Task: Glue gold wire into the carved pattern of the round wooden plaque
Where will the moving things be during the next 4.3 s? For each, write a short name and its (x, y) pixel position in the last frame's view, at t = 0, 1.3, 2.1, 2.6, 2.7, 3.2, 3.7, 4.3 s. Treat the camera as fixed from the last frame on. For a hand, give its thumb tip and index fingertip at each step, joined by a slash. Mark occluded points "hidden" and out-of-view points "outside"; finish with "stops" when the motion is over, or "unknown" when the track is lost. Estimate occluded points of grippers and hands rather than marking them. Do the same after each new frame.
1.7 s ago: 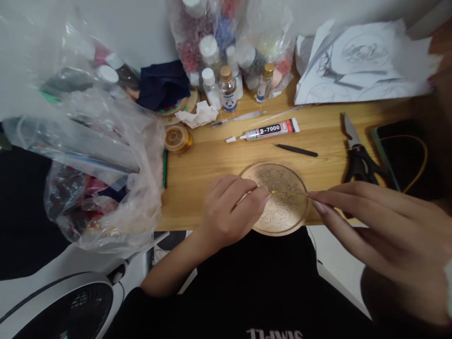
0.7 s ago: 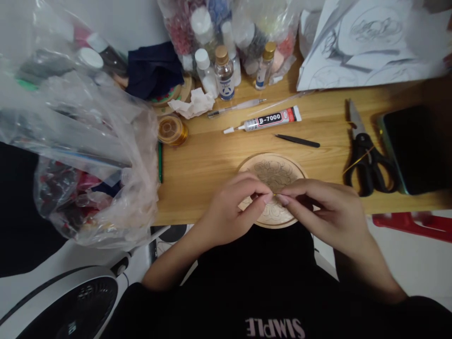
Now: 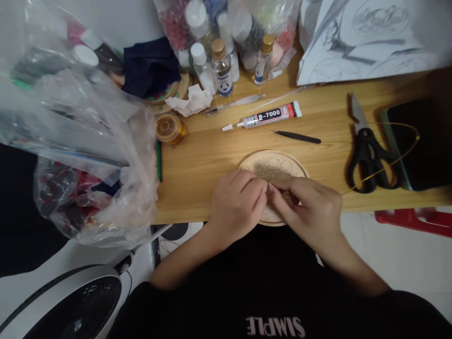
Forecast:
thin gold wire: (269, 185) (271, 180) (275, 183) (278, 180) (278, 179) (278, 174) (280, 171) (285, 172)
left hand: (263, 186)/(266, 192) (262, 182)/(267, 183) (266, 188)/(274, 190) (270, 187)/(277, 185) (271, 185)/(277, 183) (270, 178)/(275, 175) (272, 176)/(276, 168) (275, 179)/(281, 172)
right hand: (270, 187)/(275, 193) (278, 187)/(270, 184) (280, 191)/(275, 189) (280, 191)/(279, 186) (280, 190)/(279, 184) (280, 183)/(280, 180) (283, 179)/(288, 174) (286, 185)/(292, 183)

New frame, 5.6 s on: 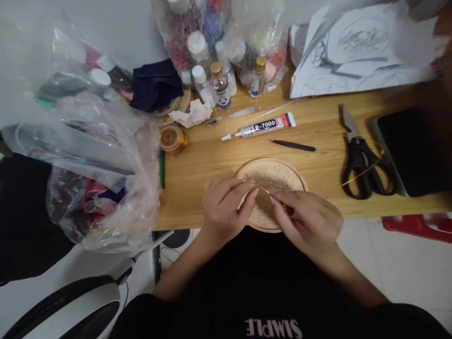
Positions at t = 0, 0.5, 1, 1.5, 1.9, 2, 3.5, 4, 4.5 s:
thin gold wire: (264, 189) (266, 189) (268, 190) (269, 189) (269, 189) (269, 189) (261, 159) (261, 158) (258, 160)
left hand: (256, 189)/(256, 187) (260, 192)/(263, 191) (259, 194)/(264, 193) (259, 191)/(265, 190) (259, 192)/(265, 191) (259, 192)/(265, 190) (248, 158)/(247, 159) (246, 159)/(245, 161) (245, 159)/(244, 162)
right hand: (272, 199)/(270, 197) (270, 196)/(266, 191) (275, 195)/(270, 193) (275, 196)/(270, 193) (276, 197)/(269, 193) (275, 196)/(269, 193) (276, 165)/(275, 162) unknown

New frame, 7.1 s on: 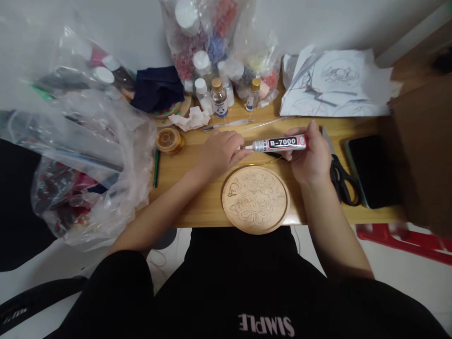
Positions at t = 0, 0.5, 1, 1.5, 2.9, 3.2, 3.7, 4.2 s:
B-7000 glue tube: (281, 144) (312, 141) (276, 177) (270, 176) stops
small white glue cap: (243, 148) (240, 158) (237, 167) (240, 166) stops
left hand: (255, 151)/(243, 150) (238, 139)/(225, 152) (247, 168)/(233, 169) (248, 167)/(235, 167) (247, 167)/(240, 165) stops
right hand: (312, 116)/(286, 137) (332, 116)/(320, 131) (287, 156)/(279, 170) (279, 158)/(276, 176) (280, 160)/(276, 171) (285, 160)/(283, 175) (282, 160)/(276, 174) (282, 160)/(279, 173)

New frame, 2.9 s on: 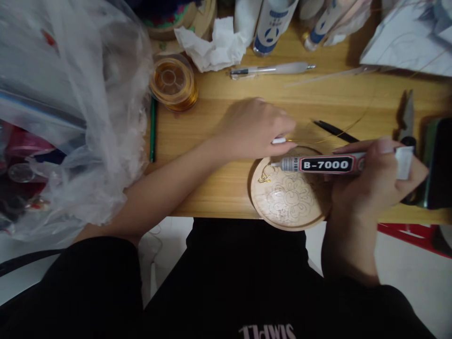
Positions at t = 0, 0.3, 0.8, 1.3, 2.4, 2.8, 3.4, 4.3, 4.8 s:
B-7000 glue tube: (335, 164) (341, 165) (336, 164) (337, 165) (341, 164) (340, 165) (345, 167) (347, 170) (348, 172)
right hand: (381, 137)/(352, 155) (395, 138)/(365, 163) (384, 138)/(355, 161) (389, 137)/(363, 159) (389, 139)/(364, 159) (388, 141)/(369, 161) (387, 144)/(381, 161) (391, 150)/(399, 171) (392, 151)/(400, 172)

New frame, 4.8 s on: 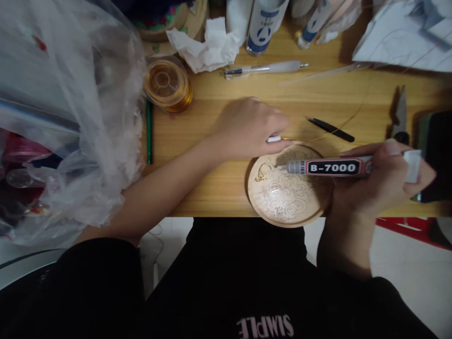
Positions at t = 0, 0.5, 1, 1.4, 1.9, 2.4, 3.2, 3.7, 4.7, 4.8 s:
thin gold wire: (297, 140) (296, 140) (296, 141) (298, 140) (371, 125) hidden hidden hidden (298, 138) (295, 140)
B-7000 glue tube: (342, 169) (342, 170) (342, 167) (355, 161) (441, 149) outside outside outside (286, 95) (285, 96)
small white glue cap: (274, 139) (274, 139) (274, 139) (273, 139) (316, 130) hidden hidden (417, 116) hidden hidden
left hand: (289, 143)/(268, 140) (288, 143)/(267, 141) (289, 143)/(267, 140) (289, 142)/(267, 141) (376, 53)/(344, 90) unknown
right hand: (383, 147)/(392, 167) (380, 151)/(390, 173) (385, 145)/(383, 162) (413, 138)/(377, 157) outside/(426, 148) outside outside outside (400, 95)/(376, 95) (374, 111)/(352, 112)

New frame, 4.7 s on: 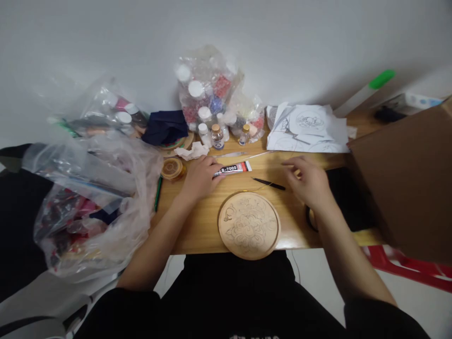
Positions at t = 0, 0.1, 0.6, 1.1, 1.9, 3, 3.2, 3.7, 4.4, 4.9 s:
thin gold wire: (249, 190) (248, 191) (245, 192) (250, 203) (242, 228) (239, 226) (238, 225) (243, 214) (236, 207) (236, 207)
left hand: (223, 174)/(223, 170) (222, 175)/(223, 168) (199, 192)/(200, 189) (222, 217)/(224, 210) (232, 227)/(233, 225) (233, 226)/(236, 226) (232, 225)/(235, 226) (226, 220)/(222, 207) (221, 218)/(227, 207) (222, 215)/(227, 207)
right hand: (285, 168)/(279, 167) (280, 174)/(272, 175) (265, 188)/(265, 192) (271, 206)/(268, 208) (251, 238)/(251, 232) (244, 230)/(242, 231) (244, 229)/(241, 230) (246, 217)/(243, 216) (245, 210)/(237, 209) (244, 210)/(237, 208)

